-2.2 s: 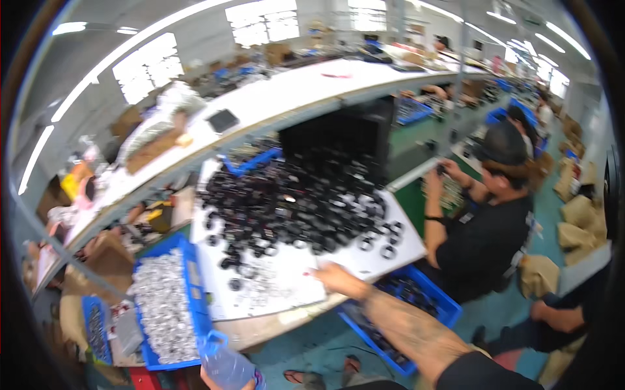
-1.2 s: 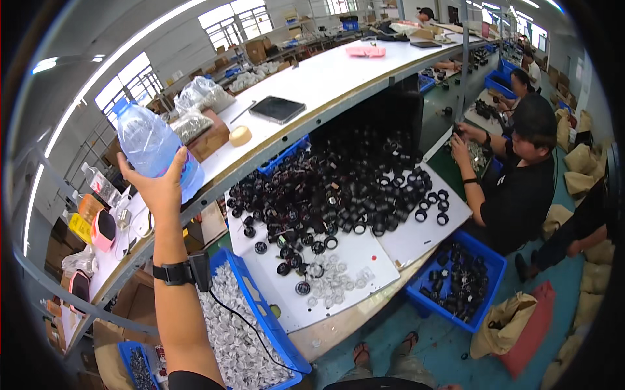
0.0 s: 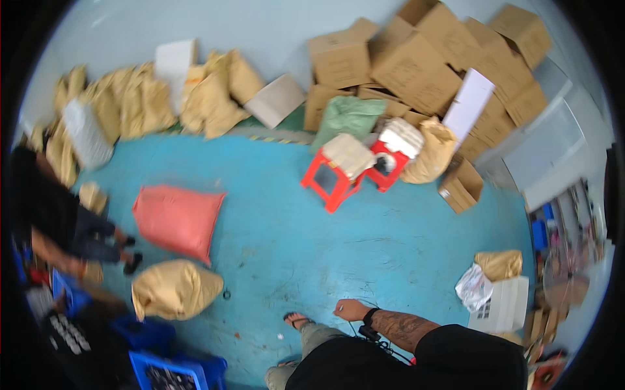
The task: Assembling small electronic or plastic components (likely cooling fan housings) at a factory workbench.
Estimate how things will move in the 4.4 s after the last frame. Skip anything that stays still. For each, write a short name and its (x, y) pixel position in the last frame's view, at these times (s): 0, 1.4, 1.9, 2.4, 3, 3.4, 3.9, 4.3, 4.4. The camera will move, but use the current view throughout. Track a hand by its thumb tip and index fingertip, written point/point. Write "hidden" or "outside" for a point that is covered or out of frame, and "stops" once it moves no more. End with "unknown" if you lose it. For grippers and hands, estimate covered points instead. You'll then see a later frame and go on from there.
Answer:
red plastic stool with padded seat: (338, 171) (338, 171) (327, 177) (340, 175) (286, 214) (260, 245) (267, 266) (260, 271) (262, 275)
blue crate of assembled black housings: (174, 374) (174, 374) (174, 374) (174, 374) (174, 374) (174, 374) (174, 374) outside outside
left hand: (307, 361)/(303, 361) (296, 270)/(297, 278) (377, 301)/(378, 307) (440, 287)/(445, 289) (396, 306)/(396, 302) (356, 351)/(357, 346) outside outside outside
right hand: (332, 314)/(336, 311) (395, 237)/(396, 240) (350, 167)/(349, 167) (345, 182)/(335, 176) (312, 216)/(310, 201) (282, 253)/(287, 233) (270, 288)/(285, 271) (273, 299)/(288, 284) (268, 298)/(284, 283)

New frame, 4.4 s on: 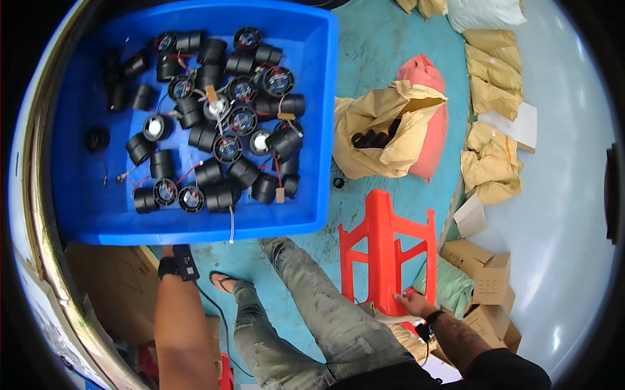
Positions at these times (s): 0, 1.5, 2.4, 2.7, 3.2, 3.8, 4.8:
blue crate of assembled black housings: (195, 125) (207, 110) (207, 110) (207, 110) (207, 110) (207, 110) (192, 115)
open yellow woven sack: (384, 130) (360, 137) (405, 126) stops
black plastic ring with tabs: (338, 182) (320, 187) (363, 254) (350, 270) (224, 282) hidden hidden
left hand: (162, 206)/(179, 199) (358, 131)/(346, 131) (428, 143)/(425, 152) (389, 216)/(384, 220) (263, 334)/(248, 314) (248, 351)/(247, 340) (171, 211)/(170, 207)
right hand: (394, 296)/(402, 304) (330, 191)/(335, 186) (358, 258)/(356, 261) (348, 275)/(347, 277) (235, 317)/(248, 301) unknown

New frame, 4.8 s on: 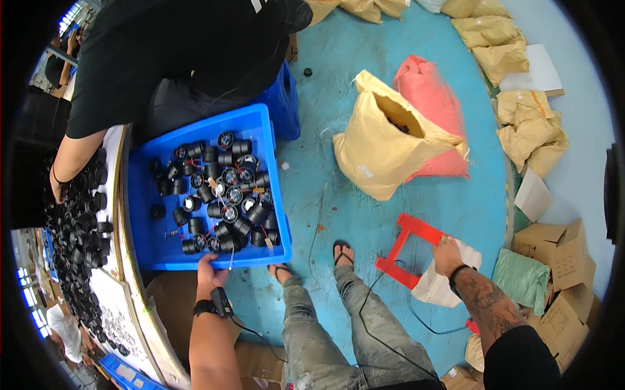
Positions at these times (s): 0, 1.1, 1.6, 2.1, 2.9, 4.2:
blue crate of assembled black housings: (210, 192) (244, 237) (221, 224) (217, 223) (235, 211) (231, 220)
left hand: (217, 252)/(218, 250) (251, 312)/(245, 301) (222, 294)/(218, 285) (240, 293)/(235, 283) (240, 288)/(237, 280) (217, 283)/(221, 280)
right hand: (439, 261)/(437, 252) (336, 283)/(339, 270) (299, 220)/(308, 202) (232, 199)/(230, 191) (314, 249)/(325, 240) (308, 266)/(314, 254)

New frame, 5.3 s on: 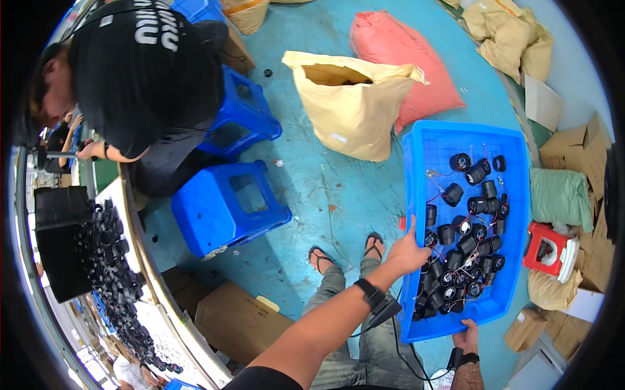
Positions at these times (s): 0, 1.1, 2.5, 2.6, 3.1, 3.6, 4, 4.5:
blue crate of assembled black housings: (465, 229) (461, 225) (412, 240) (386, 240) (277, 227) (195, 243) (199, 235) (172, 244)
blue plastic stool: (229, 208) (249, 279) (282, 345) stops
left hand: (426, 251)/(412, 220) (270, 321)/(265, 318) (347, 245)/(349, 244) (325, 245)/(329, 244) (237, 259)/(244, 258) (246, 284)/(256, 268) (251, 276)/(262, 259) (249, 290)/(264, 278)
right hand: (462, 321)/(459, 311) (465, 311)/(461, 304) (479, 309)/(479, 295) (470, 307)/(471, 290) (396, 246)/(393, 229) (282, 185)/(281, 177) (269, 178)/(271, 170) (266, 179)/(281, 174)

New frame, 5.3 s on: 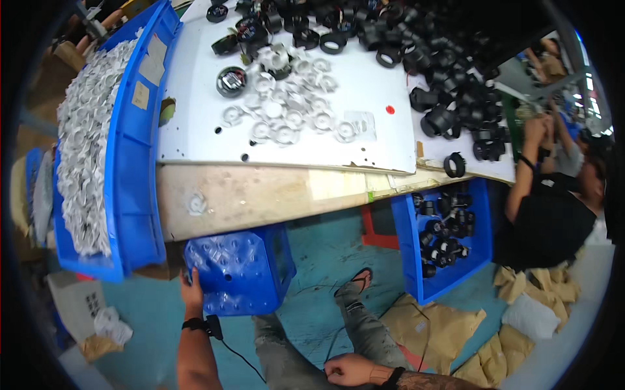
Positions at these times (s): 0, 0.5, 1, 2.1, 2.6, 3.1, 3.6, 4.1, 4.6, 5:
blue plastic stool: (239, 270) (279, 268) (329, 236) (329, 236) hidden hidden hidden hidden hidden hidden
left hand: (199, 272)/(186, 271) (270, 274)/(246, 251) (315, 245)/(298, 221) (251, 261)/(254, 246) unknown
right hand: (331, 377)/(333, 374) (321, 317)/(324, 312) (438, 155)/(439, 147) (439, 172)/(455, 164) (476, 111)/(472, 109) (512, 121)/(523, 106) (430, 113)/(434, 91) (417, 65)/(427, 52) (512, 145)/(523, 135) (478, 85)/(482, 76)

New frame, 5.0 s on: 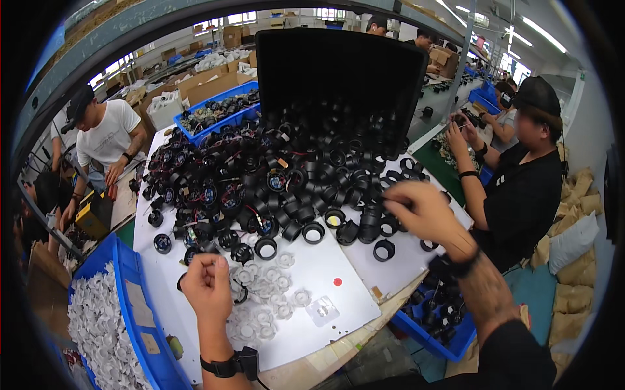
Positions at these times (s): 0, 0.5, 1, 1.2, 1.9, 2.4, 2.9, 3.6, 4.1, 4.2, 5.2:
assembled black housing: hidden (316, 149) (470, 268) hidden hidden hidden hidden hidden hidden hidden hidden
black housing with wired circuit board: hidden hidden hidden hidden (319, 124) (353, 283) (251, 346) (284, 308) (286, 318) (284, 317) (281, 347)
white plastic insert: (301, 297) (301, 297) (301, 297) (301, 297) (301, 297) (301, 297) (306, 294) (293, 294) (295, 313) (292, 310) (277, 347)
black plastic ring cap: (312, 233) (312, 233) (312, 233) (312, 233) (312, 233) (312, 233) (312, 233) (312, 233) (312, 233) (322, 231) (310, 334)
left hand: (222, 260)/(220, 266) (262, 278)/(256, 288) (267, 280)/(262, 289) (263, 283)/(258, 292) (271, 281)/(265, 290) (250, 285)/(244, 282) (234, 341)/(245, 319) (298, 317)/(269, 292) (292, 324)/(276, 301) (293, 324)/(277, 300) (257, 332)/(285, 332)
right hand: (389, 208)/(388, 197) (320, 159)/(314, 144) (471, 276)/(468, 264) (413, 217)/(409, 213) (318, 126)/(324, 124) (358, 279)/(348, 261) (303, 294)/(305, 283) (303, 306)/(293, 288) (315, 280)/(309, 271) (323, 252)/(324, 246) (331, 341)/(296, 313)

